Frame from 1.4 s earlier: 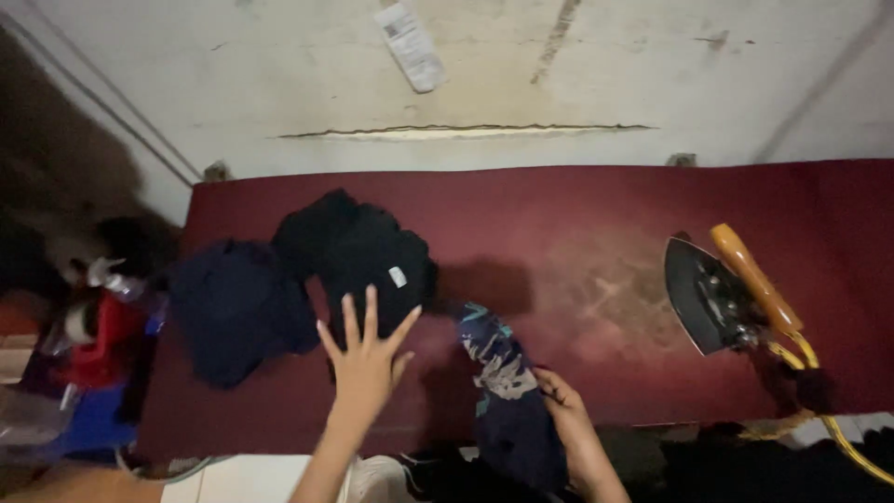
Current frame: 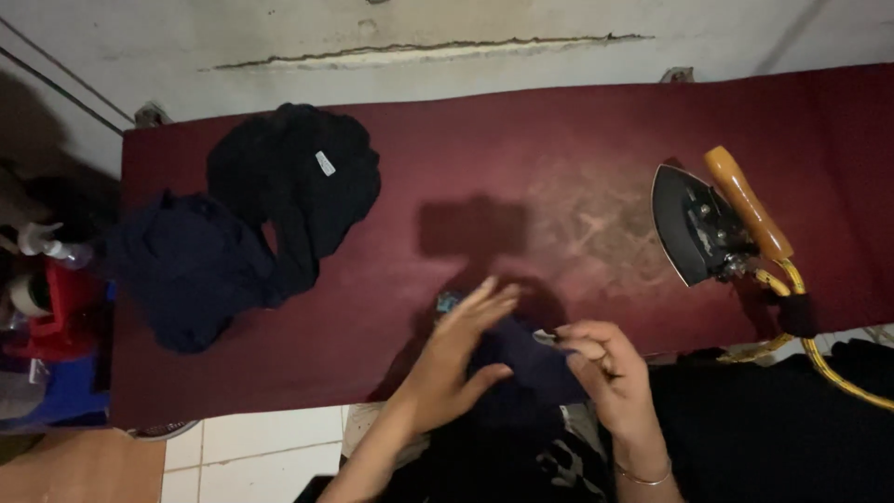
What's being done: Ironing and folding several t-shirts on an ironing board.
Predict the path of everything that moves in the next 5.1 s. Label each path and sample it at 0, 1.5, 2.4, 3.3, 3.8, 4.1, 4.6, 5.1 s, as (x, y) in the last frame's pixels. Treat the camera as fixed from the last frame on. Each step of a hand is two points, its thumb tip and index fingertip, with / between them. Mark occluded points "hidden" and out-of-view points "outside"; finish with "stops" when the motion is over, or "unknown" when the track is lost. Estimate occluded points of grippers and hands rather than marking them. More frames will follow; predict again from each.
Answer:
blue dinosaur t-shirt: (520, 370) (577, 300) (537, 145) (497, 187) (492, 205) (484, 271) (485, 275) (473, 275)
black garment with white tag: (296, 179) (296, 179) (296, 179) (293, 159) (272, 158) stops
left hand: (498, 357)/(502, 303) (384, 312)/(360, 272) (296, 37)/(316, 2) (343, 225)/(347, 210) (411, 279)/(408, 251) (399, 341)/(400, 327) (395, 189)/(380, 183) (360, 203)/(338, 196)
right hand: (576, 358)/(576, 332) (809, 302)/(791, 261) (819, 125)/(833, 90) (605, 300)/(608, 293) (576, 295)/(589, 272) (598, 350)/(586, 328) (539, 200)/(555, 167) (520, 204)/(530, 173)

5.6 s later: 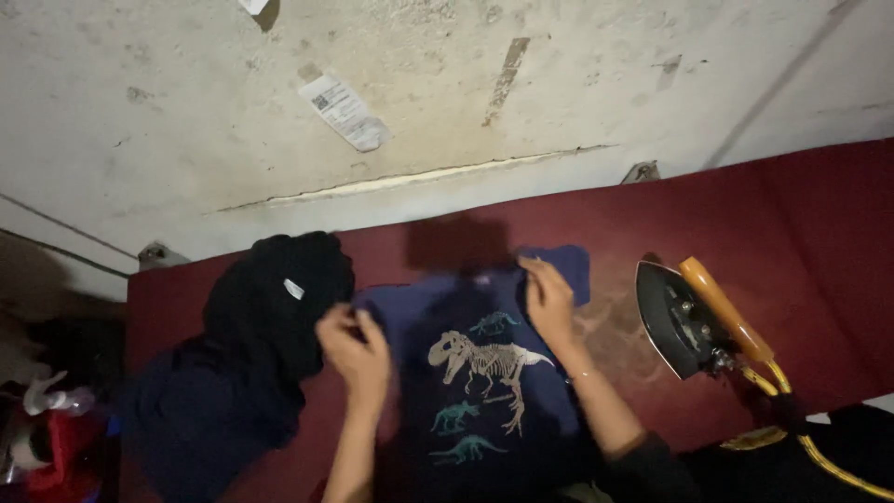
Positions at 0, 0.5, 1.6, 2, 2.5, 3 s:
left hand: (369, 315)/(354, 308) (363, 289)/(346, 286) (437, 252)/(425, 245) (416, 305)/(390, 268) (495, 447)/(483, 392) outside/(449, 473)
right hand: (526, 281)/(523, 261) (577, 256)/(582, 250) (524, 248)/(526, 244) (543, 291)/(572, 256) (527, 415)/(546, 368) (714, 323)/(773, 307)

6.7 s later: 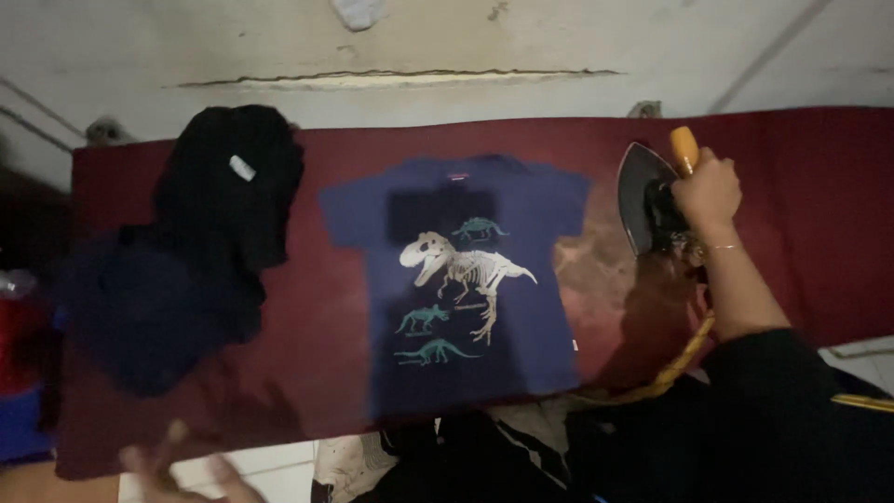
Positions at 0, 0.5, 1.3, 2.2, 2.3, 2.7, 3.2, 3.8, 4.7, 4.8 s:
blue dinosaur t-shirt: (464, 279) (464, 279) (464, 279) (464, 279) (464, 279) (464, 279) (464, 279) (477, 270) outside outside
iron with wooden handle: (662, 200) (704, 225) (704, 225) (449, 236) (395, 240) (368, 225) (660, 205) (735, 241) stops
left hand: (205, 454)/(128, 455) (376, 377)/(354, 376) (321, 225)/(314, 208) (259, 218)/(256, 197) (216, 269)/(216, 247) (149, 396)/(156, 387) (247, 320)/(247, 307) (349, 178)/(338, 165) (723, 247)/(725, 226) (745, 275)/(749, 253)
right hand: (685, 181)/(699, 157) (602, 286)/(630, 295) (690, 233)/(730, 194) (453, 217)/(443, 184) (398, 215)/(385, 188) (358, 188)/(353, 174) (665, 181)/(679, 156) (580, 192)/(582, 180) outside outside

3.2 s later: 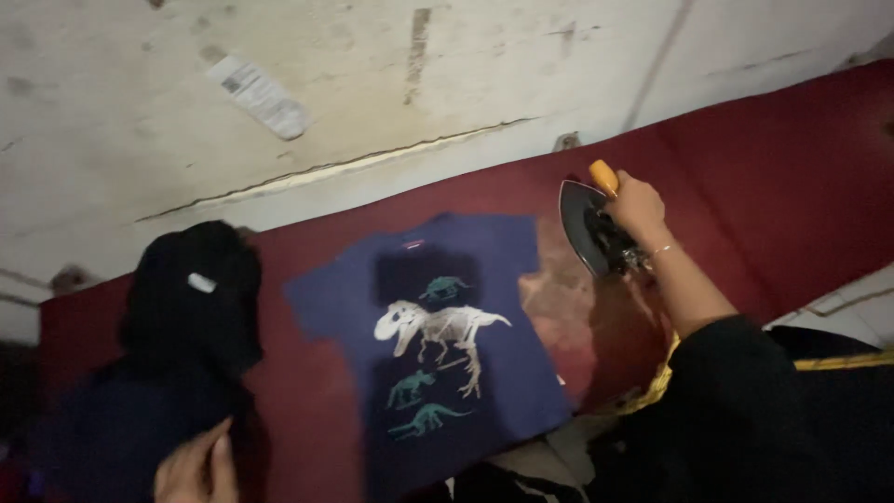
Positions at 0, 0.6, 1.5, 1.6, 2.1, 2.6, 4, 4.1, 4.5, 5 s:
blue dinosaur t-shirt: (440, 340) (448, 321) (839, 321) (848, 321) (892, 389) outside outside outside outside outside
iron with wooden handle: (603, 224) (675, 245) stops
left hand: (236, 418)/(234, 404) (316, 256)/(304, 247) (643, 262)/(639, 244) (670, 282)/(666, 263) (712, 393)/(718, 374) (749, 454)/(754, 439) outside/(747, 496) outside/(738, 497) outside outside
right hand: (608, 198)/(614, 175) (535, 224)/(534, 212) outside outside outside outside outside (893, 423)/outside (822, 404)/(836, 391) (851, 396)/(845, 371)

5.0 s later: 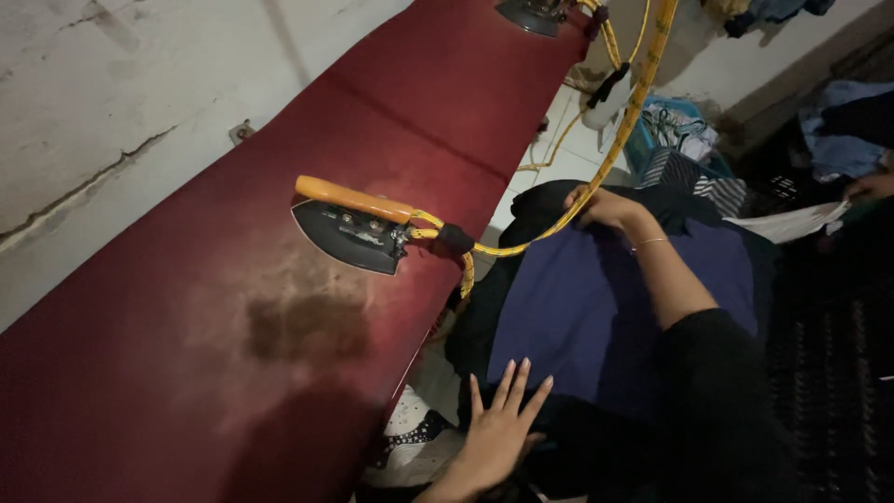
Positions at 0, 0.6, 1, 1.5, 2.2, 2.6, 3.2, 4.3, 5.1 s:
blue dinosaur t-shirt: (608, 310) (605, 317) (604, 319) (610, 321) (612, 331) stops
left hand: (541, 435)/(548, 380) (547, 433)/(546, 383) (548, 434)/(548, 384) (533, 416)/(551, 383) (497, 358)/(481, 342) (497, 322)/(481, 335) (484, 335)/(477, 350) outside outside
right hand: (574, 225)/(563, 209) (550, 223)/(538, 214) (546, 219)/(540, 208) (550, 214)/(552, 213) (693, 345)/(734, 328) (679, 349)/(715, 334) (683, 360)/(728, 340) (352, 462)/(342, 409) (355, 420)/(350, 424)

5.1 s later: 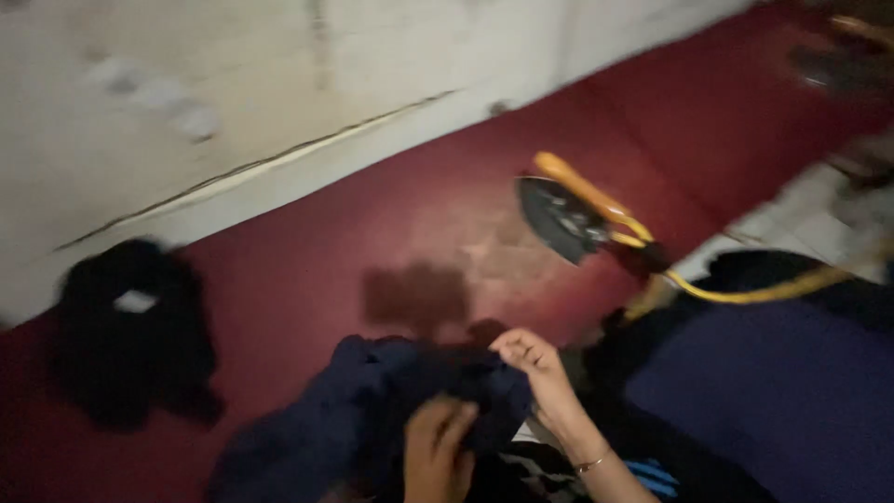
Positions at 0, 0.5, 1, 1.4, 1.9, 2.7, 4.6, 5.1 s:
navy bear-print t-shirt: (370, 419) (536, 398) (586, 446) (370, 363) (385, 368) (386, 368) (337, 304) (341, 273)
black garment with white tag: (133, 328) (133, 328) (133, 328) (133, 328) (110, 337) outside stops
left hand: (462, 450)/(470, 410) (374, 373)/(380, 361) unknown
right hand: (505, 349)/(498, 351) (734, 420)/(736, 406) (778, 365)/(777, 360) (515, 269)/(513, 251) (476, 335)/(472, 305) (424, 258)/(426, 240) (272, 278)/(262, 243) (338, 288)/(330, 238)

